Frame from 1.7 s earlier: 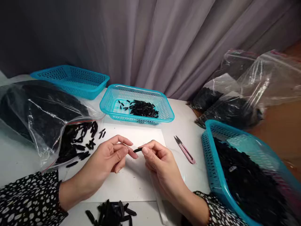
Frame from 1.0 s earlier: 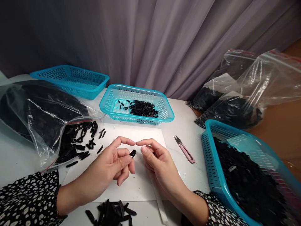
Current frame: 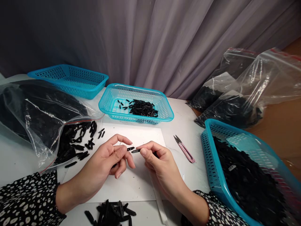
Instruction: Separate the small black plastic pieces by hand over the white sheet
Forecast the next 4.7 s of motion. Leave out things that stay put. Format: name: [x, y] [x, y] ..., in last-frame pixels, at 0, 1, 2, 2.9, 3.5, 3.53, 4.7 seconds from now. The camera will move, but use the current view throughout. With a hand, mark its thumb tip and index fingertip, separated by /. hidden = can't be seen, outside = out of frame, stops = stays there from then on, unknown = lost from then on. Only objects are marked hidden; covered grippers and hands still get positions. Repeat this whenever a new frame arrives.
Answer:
small black plastic piece: [130, 149] [135, 151] [133, 154] [132, 156] [133, 164] [133, 164] [134, 162]
small bunch of black plastic pieces: [155, 154] [155, 156] [154, 161] [157, 166] hidden hidden [157, 161]
left hand: [129, 146]/[130, 146] [130, 152]/[131, 141] [136, 153]/[133, 153] [138, 158]/[130, 163] [135, 168]/[127, 170] [136, 168]/[128, 171] [140, 159]/[135, 167]
right hand: [140, 147]/[139, 152] [137, 150]/[131, 150] [134, 155]/[132, 157] [136, 159]/[130, 158] [138, 164]/[136, 166] [139, 164]/[136, 166] [134, 159]/[130, 160]

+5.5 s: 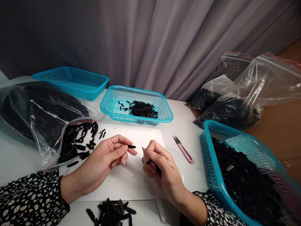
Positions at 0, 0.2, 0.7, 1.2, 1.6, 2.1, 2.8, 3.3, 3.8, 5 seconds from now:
small black plastic piece: [149, 162] [142, 167] hidden hidden hidden hidden hidden hidden hidden hidden
small black plastic piece: [131, 147] [132, 146] [132, 146] [131, 145] [133, 152] [138, 149] hidden hidden hidden hidden
small black plastic piece: hidden hidden hidden hidden hidden hidden [128, 151] [134, 152] [136, 151] [132, 159]
small bunch of black plastic pieces: [158, 169] [151, 173] [155, 165] [149, 167] [155, 164] [155, 163] [154, 163] [156, 158] [156, 155] hidden
left hand: [131, 146]/[130, 145] [130, 145]/[129, 145] [130, 146]/[129, 148] [128, 145]/[129, 145] [132, 148]/[133, 152] [131, 148]/[128, 137] [132, 146]/[126, 144] [131, 146]/[126, 145] unknown
right hand: [147, 150]/[148, 162] [138, 152]/[140, 165] [144, 144]/[146, 154] [132, 162]/[133, 174] [137, 155]/[134, 154] [141, 147]/[143, 155] [148, 144]/[147, 156] [136, 152]/[133, 153] [141, 149]/[138, 154] [134, 156]/[132, 162]

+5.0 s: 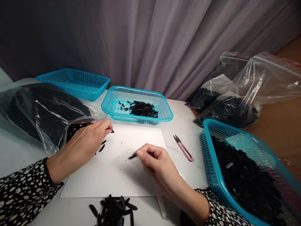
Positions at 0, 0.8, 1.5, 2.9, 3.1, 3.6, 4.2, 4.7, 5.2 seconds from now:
small black plastic piece: [133, 156] [135, 145] [137, 149] hidden hidden hidden hidden hidden hidden
handful of black plastic pieces: [111, 131] [124, 144] [115, 150] [117, 146] [116, 151] [117, 145] [117, 148] [117, 158] [119, 156]
small bunch of black plastic pieces: hidden [155, 153] [157, 155] [154, 155] [154, 154] [155, 155] [153, 161] [150, 166] [152, 163]
small black plastic piece: hidden hidden hidden hidden [127, 146] [129, 142] [133, 148] [135, 152] [137, 149]
left hand: [109, 131]/[109, 134] [136, 140]/[132, 147] [125, 137]/[124, 144] [133, 142]/[129, 149] [130, 139]/[129, 146] [130, 141]/[128, 141] [134, 147]/[129, 156] [133, 143]/[129, 158] [128, 145]/[132, 147]
right hand: [134, 153]/[133, 160] [139, 145]/[136, 148] [138, 150]/[133, 149] [137, 150]/[139, 159] [138, 148]/[139, 157] [137, 150]/[136, 152] [147, 139]/[147, 154] [137, 148]/[137, 156] [140, 145]/[142, 155]

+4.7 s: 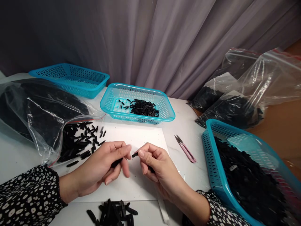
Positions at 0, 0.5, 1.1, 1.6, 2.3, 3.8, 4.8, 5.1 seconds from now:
handful of black plastic pieces: [117, 161] [118, 158] [117, 161] [122, 161] [124, 156] [119, 157] [122, 153] [119, 156]
small bunch of black plastic pieces: [151, 169] [154, 166] [155, 167] [156, 161] [155, 156] [153, 167] [148, 171] [151, 169]
small black plastic piece: hidden hidden hidden [134, 157] [138, 153] [138, 151] hidden hidden
left hand: [134, 145]/[129, 160] [128, 146]/[132, 148] [134, 146]/[132, 156] [142, 158]/[137, 167] [133, 146]/[133, 148] [132, 151]/[133, 150] [136, 152]/[132, 157] [133, 144]/[131, 150]
right hand: [138, 150]/[137, 157] [141, 147]/[143, 157] [143, 147]/[145, 158] [139, 153]/[143, 164] [141, 148]/[135, 148] [141, 148]/[136, 151] [135, 151]/[135, 160] [137, 150]/[138, 158]

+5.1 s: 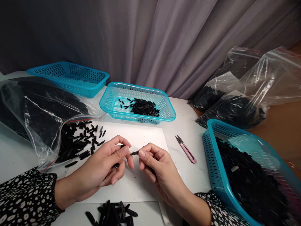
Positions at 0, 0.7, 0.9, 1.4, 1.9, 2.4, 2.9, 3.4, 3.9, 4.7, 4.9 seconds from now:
handful of black plastic pieces: [119, 157] [119, 152] [120, 154] [121, 156] [117, 151] [119, 151] [117, 152] [123, 150] [123, 151] [120, 148] [119, 154]
small bunch of black plastic pieces: [151, 169] [152, 169] [156, 159] [156, 161] [155, 160] [155, 160] [149, 169] hidden hidden hidden hidden
small black plastic piece: [135, 153] [135, 152] [136, 153] [135, 155] [134, 154] [135, 153] [125, 176] hidden hidden hidden hidden
small black plastic piece: hidden hidden hidden hidden hidden [124, 144] [123, 143] [132, 152] [134, 155] stops
left hand: [133, 145]/[131, 151] [134, 147]/[130, 157] [134, 151]/[132, 157] [133, 153]/[131, 160] [132, 147]/[128, 156] [128, 145]/[132, 145] [127, 145]/[129, 143] [130, 152]/[132, 149] [132, 151]/[133, 149] [130, 145]/[134, 146] [129, 143]/[134, 146]
right hand: [137, 151]/[138, 159] [138, 149]/[139, 157] [139, 151]/[142, 159] [138, 152]/[142, 162] [137, 153]/[133, 152] [139, 153]/[136, 153] [127, 172]/[122, 173] [137, 149]/[135, 154] [136, 153]/[131, 156] [139, 149]/[133, 155] [139, 150]/[133, 154]

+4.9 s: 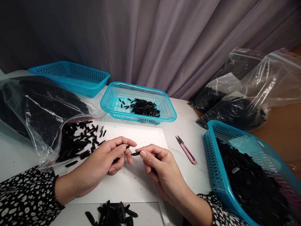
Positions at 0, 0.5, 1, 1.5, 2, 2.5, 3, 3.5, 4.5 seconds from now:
white-handled craft knife: [156, 188] [156, 188] [156, 188] [156, 188] [156, 188] [156, 188] [156, 188] [154, 188] [167, 200]
handful of black plastic pieces: [119, 154] [119, 153] [118, 152] [118, 154] [119, 155] [120, 156] [115, 154] [115, 154] [116, 161]
small black plastic piece: hidden hidden hidden hidden hidden [134, 157] [130, 152] [131, 153] [132, 161]
left hand: [129, 143]/[135, 146] [137, 151]/[130, 163] [138, 152]/[134, 156] [138, 154]/[135, 157] [130, 142]/[133, 152] [134, 154]/[130, 164] [130, 152]/[127, 160] [132, 154]/[126, 163] [130, 161]/[124, 171]
right hand: [140, 150]/[133, 154] [140, 151]/[134, 155] [140, 153]/[136, 153] [140, 153]/[136, 152] [137, 152]/[135, 153] [146, 118]/[145, 128] [142, 146]/[148, 138] [158, 148]/[148, 141] [140, 169]/[139, 169]

